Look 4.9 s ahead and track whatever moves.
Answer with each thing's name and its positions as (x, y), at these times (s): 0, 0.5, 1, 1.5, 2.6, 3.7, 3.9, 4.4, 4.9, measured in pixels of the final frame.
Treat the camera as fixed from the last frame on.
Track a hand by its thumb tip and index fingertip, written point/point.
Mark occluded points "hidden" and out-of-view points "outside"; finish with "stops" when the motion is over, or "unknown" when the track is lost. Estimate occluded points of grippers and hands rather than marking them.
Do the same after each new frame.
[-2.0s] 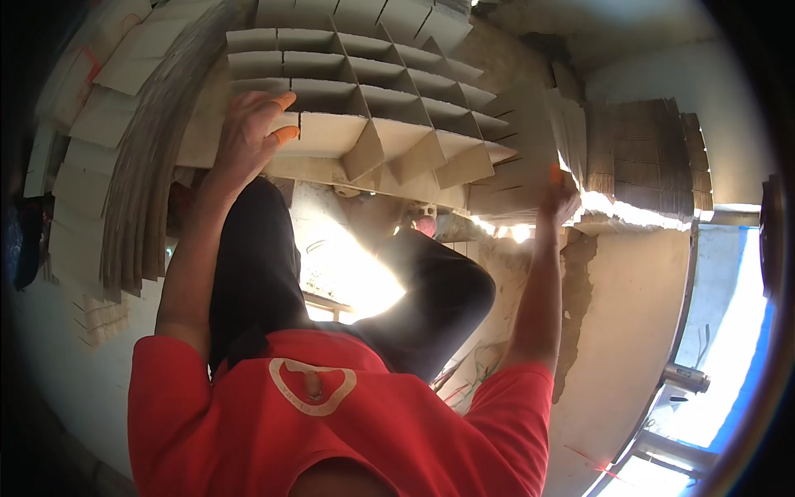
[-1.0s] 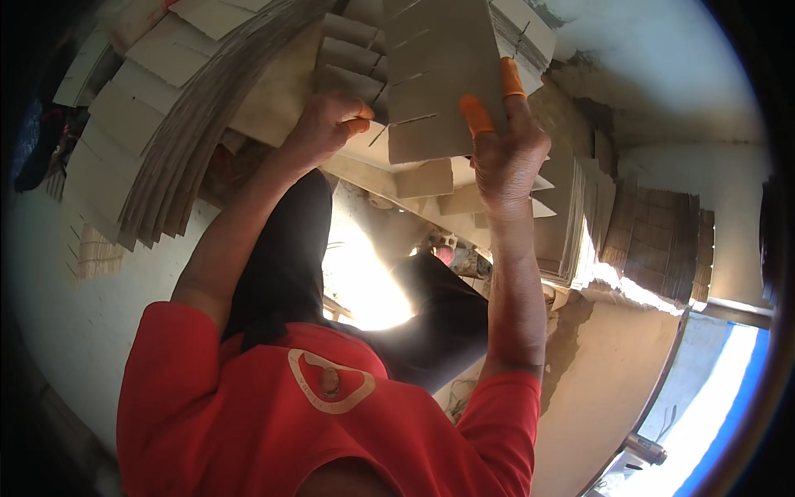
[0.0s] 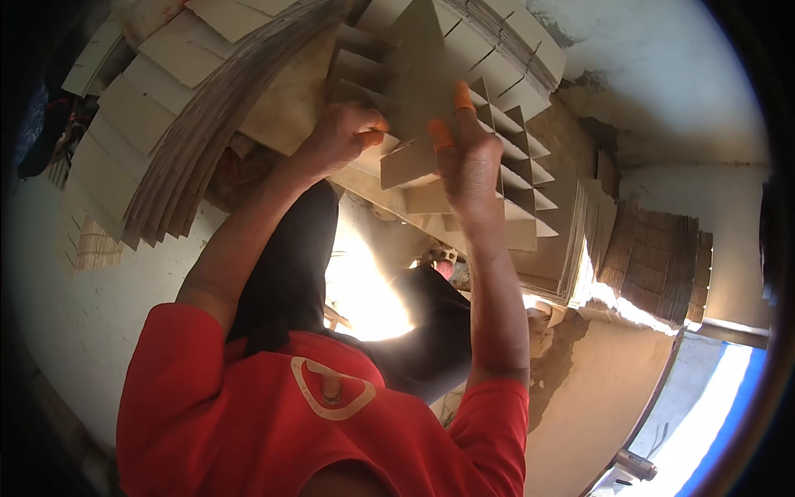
cardboard divider grid: (435, 137) (441, 139) (441, 138) (433, 143) (194, 46) hidden hidden hidden hidden
short slotted cardboard sheet: (420, 93) (413, 93) (399, 113) (398, 121) hidden hidden hidden hidden hidden
short slotted cardboard sheet: hidden hidden hidden hidden (545, 233) (573, 209) (644, 197) (598, 146) (599, 155)
left hand: (379, 138)/(384, 128) (378, 136)/(386, 128) (377, 138)/(387, 128) (383, 114)/(427, 79) (190, 66)/(197, 44) (391, 92)/(393, 72) (438, 76)/(447, 56) (489, 65)/(511, 55) (483, 81)/(491, 74)
right hand: (439, 125)/(453, 93) (428, 126)/(438, 86) (393, 170)/(406, 135) (492, 142)/(523, 134) (564, 249)/(579, 237) (603, 260)/(599, 249) (632, 247)/(632, 245) (596, 197)/(602, 202) (591, 196)/(599, 199)

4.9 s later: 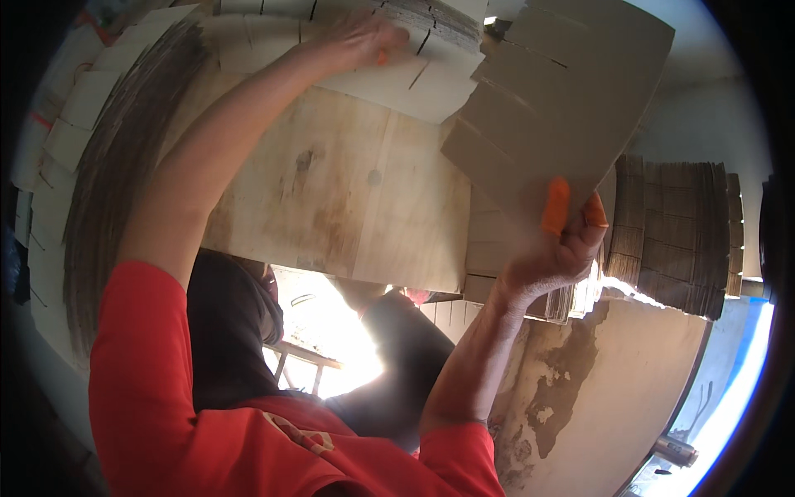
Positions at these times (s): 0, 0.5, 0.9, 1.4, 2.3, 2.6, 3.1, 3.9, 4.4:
short slotted cardboard sheet: (559, 112) (519, 105) (508, 111) (474, 115) (501, 86) (499, 88) (509, 100) (502, 103) (470, 110)
long slotted cardboard strip: (342, 56) (308, 107) (312, 115) (331, 177) (347, 195) (344, 205) (352, 215) (349, 219) (351, 203)
long slotted cardboard strip: hidden (331, 57) (331, 57) (331, 57) (331, 57) (322, 79) (317, 109) (315, 108) (323, 158)
left hand: (375, 59)/(383, 47) (388, 110)/(390, 115) (399, 130)/(399, 133) (422, 211)/(415, 199) (371, 40)/(380, 25) (380, 79)/(383, 77) (397, 97)/(395, 99) (397, 98)/(398, 99) (410, 164)/(409, 166)
right hand: (561, 186)/(577, 184) (524, 180)/(559, 168) (520, 184)/(551, 173) (481, 179)/(497, 172) (494, 185)/(516, 170) (495, 189)/(541, 166) (502, 203)/(547, 182) (499, 200)/(540, 177) (463, 205)/(499, 158)

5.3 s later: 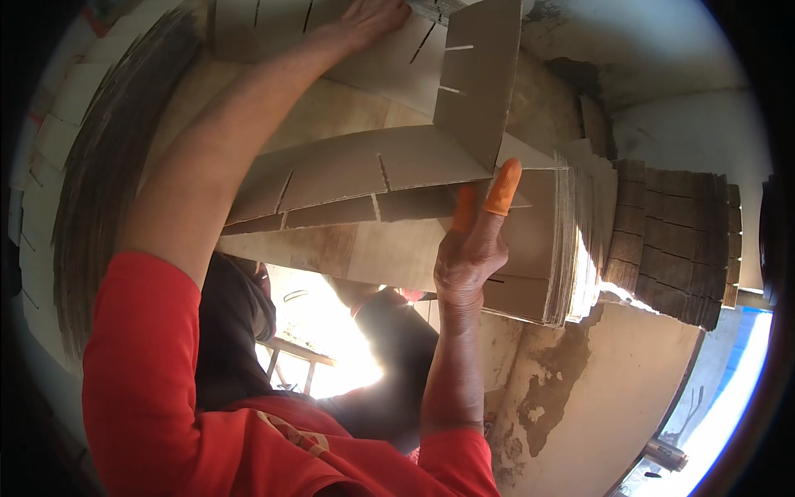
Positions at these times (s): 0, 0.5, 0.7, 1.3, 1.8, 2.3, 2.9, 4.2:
short slotted cardboard sheet: (478, 97) (480, 97) (479, 98) (485, 107) (471, 123) (465, 127) (459, 116) (475, 123)
long slotted cardboard strip: (342, 211) (338, 229) (335, 231) (338, 249) (337, 236) (334, 225) (329, 224) (335, 244)
long slotted cardboard strip: (342, 168) (332, 203) (326, 218) (340, 263) (348, 243) (347, 218) (340, 187) (344, 246)
long slotted cardboard strip: (335, 52) (316, 54) (308, 69) (320, 85) (337, 98) (353, 142) (353, 150) (355, 218)
long slotted cardboard strip: hidden hidden hidden (336, 27) (336, 27) (336, 27) (336, 27) (323, 59)
left hand: (392, 24)/(398, 11) (374, 52)/(385, 46) (377, 64)/(388, 62) (385, 74)/(395, 73) (393, 87)/(403, 91) (407, 100)/(397, 75) (388, 18)/(397, 7) (385, 59)/(397, 60)
right hand: (469, 195)/(516, 166) (477, 198)/(524, 169) (477, 200)/(526, 169) (484, 209)/(535, 178) (474, 214)/(520, 169) (459, 219)/(498, 167) (455, 198)/(492, 164) (478, 207)/(503, 172)

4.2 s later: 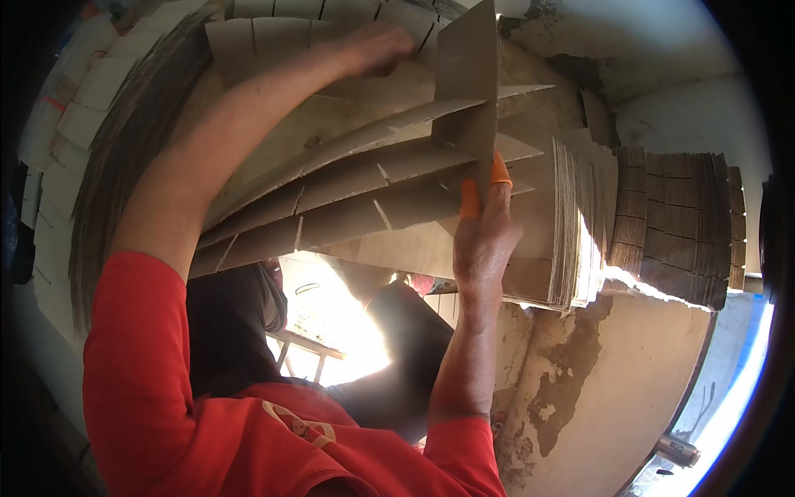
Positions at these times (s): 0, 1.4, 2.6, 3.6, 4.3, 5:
short slotted cardboard sheet: (467, 106) (447, 139) (458, 201) stops
long slotted cardboard strip: (342, 220) (333, 218) (312, 212) (332, 195) (330, 205) (317, 205)
long slotted cardboard strip: (342, 178) (339, 201) (302, 196) stops
long slotted cardboard strip: (348, 143) (346, 160) (306, 145) stops
long slotted cardboard strip: (329, 56) (345, 95) (324, 77) stops
short slotted cardboard sheet: hidden (515, 215) (515, 215) (535, 202) (619, 181) (475, 159)
left hand: (387, 57)/(398, 58) (393, 92)/(395, 77) (255, 162)/(260, 141) (309, 167)/(322, 147) (311, 187)/(309, 174) (321, 188)/(324, 177)
right hand: (475, 183)/(496, 150) (465, 208)/(471, 157) (538, 235)/(563, 223) (566, 240)/(569, 239) (620, 274)/(637, 263) (551, 220)/(581, 190)

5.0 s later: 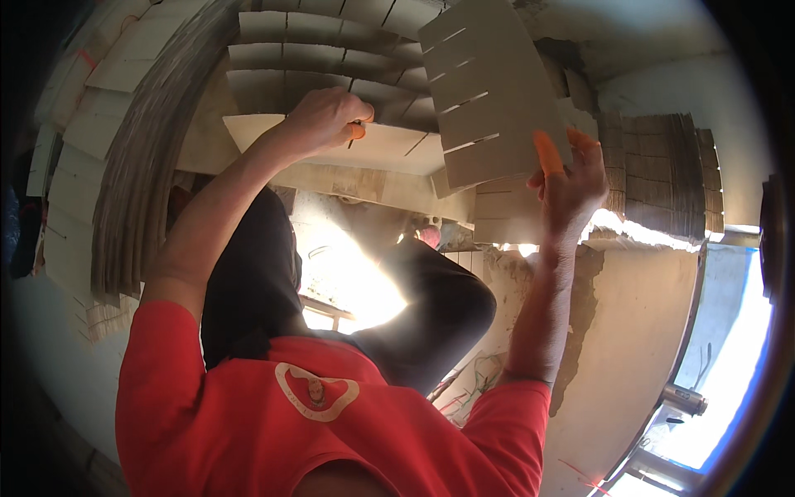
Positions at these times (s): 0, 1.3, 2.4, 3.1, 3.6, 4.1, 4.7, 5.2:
long slotted cardboard strip: (366, 99) (366, 99) (329, 89) (376, 105) stops
short slotted cardboard sheet: (491, 93) (457, 74) (426, 80) (415, 108) (422, 124) stops
short slotted cardboard sheet: hidden hidden hidden (520, 177) (520, 177) (598, 126) (412, 73) (398, 66)
left hand: (357, 133)/(359, 124) (364, 133)/(370, 122) (354, 86)/(360, 81) (379, 116)/(376, 90) (338, 137)/(336, 127) (326, 134)/(329, 110) (330, 133)/(330, 125) (328, 128)/(329, 124)
right hand: (545, 140)/(564, 122) (503, 132)/(520, 94) (465, 131)/(468, 85) (430, 150)/(425, 115) (524, 200)/(555, 187) (591, 164)/(607, 162) (453, 80)/(473, 32) (439, 69)/(444, 29)

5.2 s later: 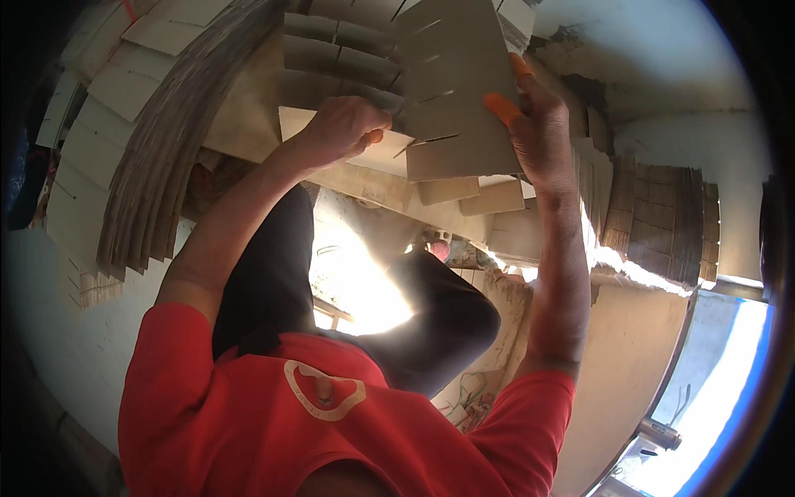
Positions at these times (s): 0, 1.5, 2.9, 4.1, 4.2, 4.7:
long slotted cardboard strip: (383, 152) (384, 147) (392, 146) (383, 141) (383, 141) (350, 137)
short slotted cardboard sheet: (457, 89) (413, 125) (411, 125) (417, 129) stops
short slotted cardboard sheet: hidden (534, 211) (534, 211) (607, 164) (609, 150) (415, 67)
left hand: (373, 134)/(375, 130) (416, 116)/(431, 73) (371, 129)/(364, 121) (315, 122)/(318, 88) (313, 122)/(315, 88) (323, 122)/(324, 112)
right hand: (496, 101)/(505, 64) (548, 230)/(573, 226) (398, 168)/(412, 171) (617, 223)/(612, 216) (624, 217)/(619, 209) (462, 94)/(493, 57)

